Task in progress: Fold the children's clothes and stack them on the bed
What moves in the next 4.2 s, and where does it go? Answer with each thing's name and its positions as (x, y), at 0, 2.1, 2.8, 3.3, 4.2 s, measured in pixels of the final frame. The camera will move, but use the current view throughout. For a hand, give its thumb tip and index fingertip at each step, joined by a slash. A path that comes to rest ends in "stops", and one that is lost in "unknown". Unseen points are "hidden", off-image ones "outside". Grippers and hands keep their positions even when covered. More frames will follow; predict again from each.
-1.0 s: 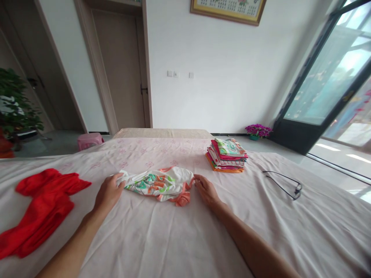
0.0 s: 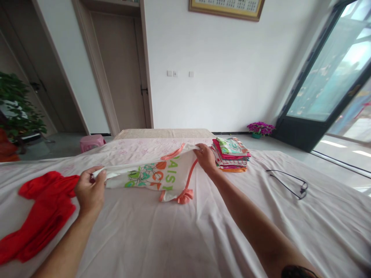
white child's printed top with coral trim: (155, 176) (153, 167) (158, 178) (157, 190) (158, 194)
left hand: (105, 170)/(101, 168) (108, 139)/(107, 142) (112, 203)/(115, 200) unknown
right hand: (196, 149)/(194, 149) (194, 131)/(195, 135) (209, 187)/(203, 187) (213, 192)/(203, 193) (170, 171)/(171, 165)

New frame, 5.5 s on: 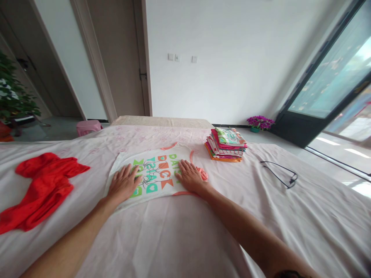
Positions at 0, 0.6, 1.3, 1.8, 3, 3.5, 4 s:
left hand: (141, 178)/(138, 167) (138, 181)/(136, 172) (132, 201)/(135, 184) (127, 202)/(130, 186) (128, 202)/(131, 186) (113, 214)/(118, 206) (103, 215)/(105, 212)
right hand: (176, 174)/(179, 164) (184, 174)/(186, 165) (196, 182)/(194, 170) (215, 195)/(207, 194) (199, 192)/(189, 187) (196, 188)/(188, 187) (196, 184)/(189, 183)

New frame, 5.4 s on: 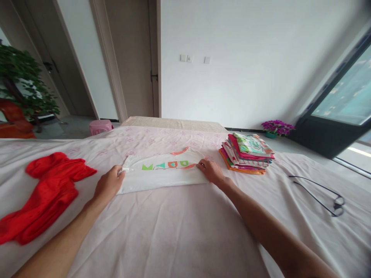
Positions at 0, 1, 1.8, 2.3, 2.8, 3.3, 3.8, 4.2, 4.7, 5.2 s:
white child's printed top with coral trim: (164, 170) (166, 170) (165, 170) (166, 170) (163, 173) (162, 173) (163, 175) (162, 176) stops
left hand: (124, 171)/(123, 170) (168, 186)/(168, 172) (161, 180)/(161, 168) (141, 177)/(137, 166) (129, 159)/(132, 155) (132, 157)/(134, 156) (127, 164)/(130, 163) stops
right hand: (198, 165)/(200, 167) (186, 182)/(186, 169) (180, 182)/(181, 168) (194, 180)/(193, 167) (200, 150)/(197, 149) (196, 149)/(194, 149) (202, 160)/(194, 158) (199, 162)/(195, 162) (200, 160)/(194, 158) (195, 161)/(191, 161)

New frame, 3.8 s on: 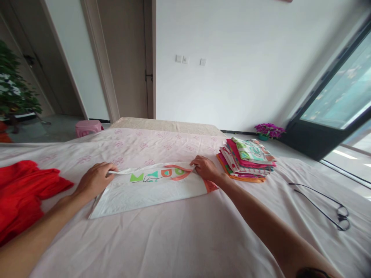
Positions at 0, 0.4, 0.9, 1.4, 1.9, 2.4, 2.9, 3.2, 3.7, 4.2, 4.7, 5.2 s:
white child's printed top with coral trim: (155, 185) (154, 186) (153, 186) (153, 189) (152, 189) (153, 185) (159, 132) (159, 161) (164, 191) (166, 204) (166, 201) (168, 200)
left hand: (112, 174)/(116, 173) (115, 174)/(115, 173) (115, 173)/(115, 172) (115, 174)/(115, 172) (115, 174)/(115, 172) (112, 168)/(110, 167) (100, 109)/(100, 108) (100, 173)/(102, 169) (100, 228)/(109, 220) unknown
right hand: (199, 167)/(191, 166) (196, 171)/(191, 169) (197, 168)/(190, 165) (191, 169)/(187, 168) (191, 162)/(188, 160) (193, 157)/(190, 158) (213, 115)/(209, 114) (214, 171)/(208, 163) (233, 215)/(215, 210) (233, 203)/(216, 199) (188, 167)/(192, 159) (183, 178)/(189, 166)

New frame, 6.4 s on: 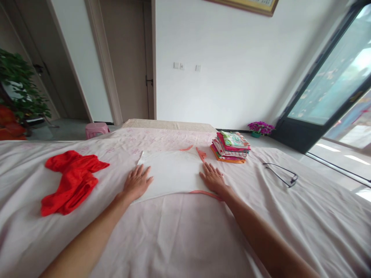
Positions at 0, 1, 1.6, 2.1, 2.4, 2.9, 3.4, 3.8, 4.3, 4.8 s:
left hand: (152, 178)/(150, 168) (139, 181)/(140, 171) (138, 180)/(140, 171) (139, 180)/(140, 172) (139, 179)/(140, 172) (163, 162)/(163, 159) (176, 158)/(175, 152) (148, 157)/(144, 151) (185, 173)/(185, 170) (221, 195)/(222, 199)
right hand: (201, 173)/(203, 165) (211, 172)/(212, 166) (212, 172)/(212, 167) (212, 172)/(211, 167) (212, 172)/(212, 166) (209, 169)/(211, 167) (185, 154)/(186, 148) (198, 153)/(198, 147) (222, 173)/(220, 173) (223, 175)/(225, 177)

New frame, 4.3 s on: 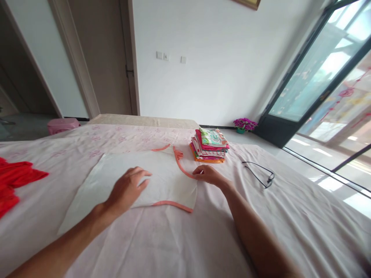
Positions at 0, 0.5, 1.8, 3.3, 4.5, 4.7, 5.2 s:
white child's printed top with coral trim: (139, 181) (136, 180) (135, 180) (129, 181) (127, 181) (125, 182) (128, 181)
left hand: (146, 180)/(148, 176) (189, 205)/(189, 209) (189, 209)/(192, 212) (168, 195)/(174, 192) (172, 235)/(179, 204) (142, 236)/(157, 213) (64, 230)/(75, 224)
right hand: (195, 177)/(194, 176) (196, 178)/(199, 180) (194, 176)/(194, 174) (180, 171)/(177, 169) (175, 181)/(171, 169) (179, 181)/(176, 169) (175, 198)/(172, 199)

